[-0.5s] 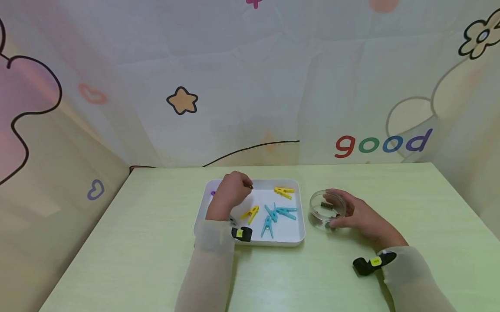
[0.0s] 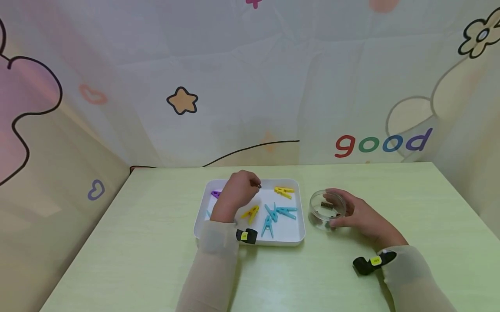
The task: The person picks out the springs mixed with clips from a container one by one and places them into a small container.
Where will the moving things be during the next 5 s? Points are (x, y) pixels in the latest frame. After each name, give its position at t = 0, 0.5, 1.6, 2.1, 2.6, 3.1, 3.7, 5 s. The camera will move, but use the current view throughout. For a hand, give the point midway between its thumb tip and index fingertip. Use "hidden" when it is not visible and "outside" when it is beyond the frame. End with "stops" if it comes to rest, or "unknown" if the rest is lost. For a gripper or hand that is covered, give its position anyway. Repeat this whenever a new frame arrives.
small dark metal spring: (258, 185) (267, 186) (282, 186) (293, 189) (300, 192) (306, 196) (313, 200) hidden
left hand: (262, 185) (271, 185) (288, 185) (295, 187) (303, 190) (309, 195) (316, 198) (324, 205)

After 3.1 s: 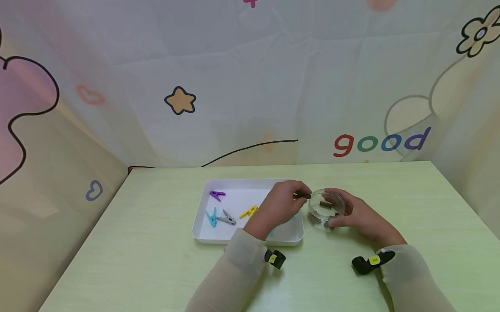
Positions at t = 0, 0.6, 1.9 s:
left hand: (307, 194) (315, 198) (323, 204)

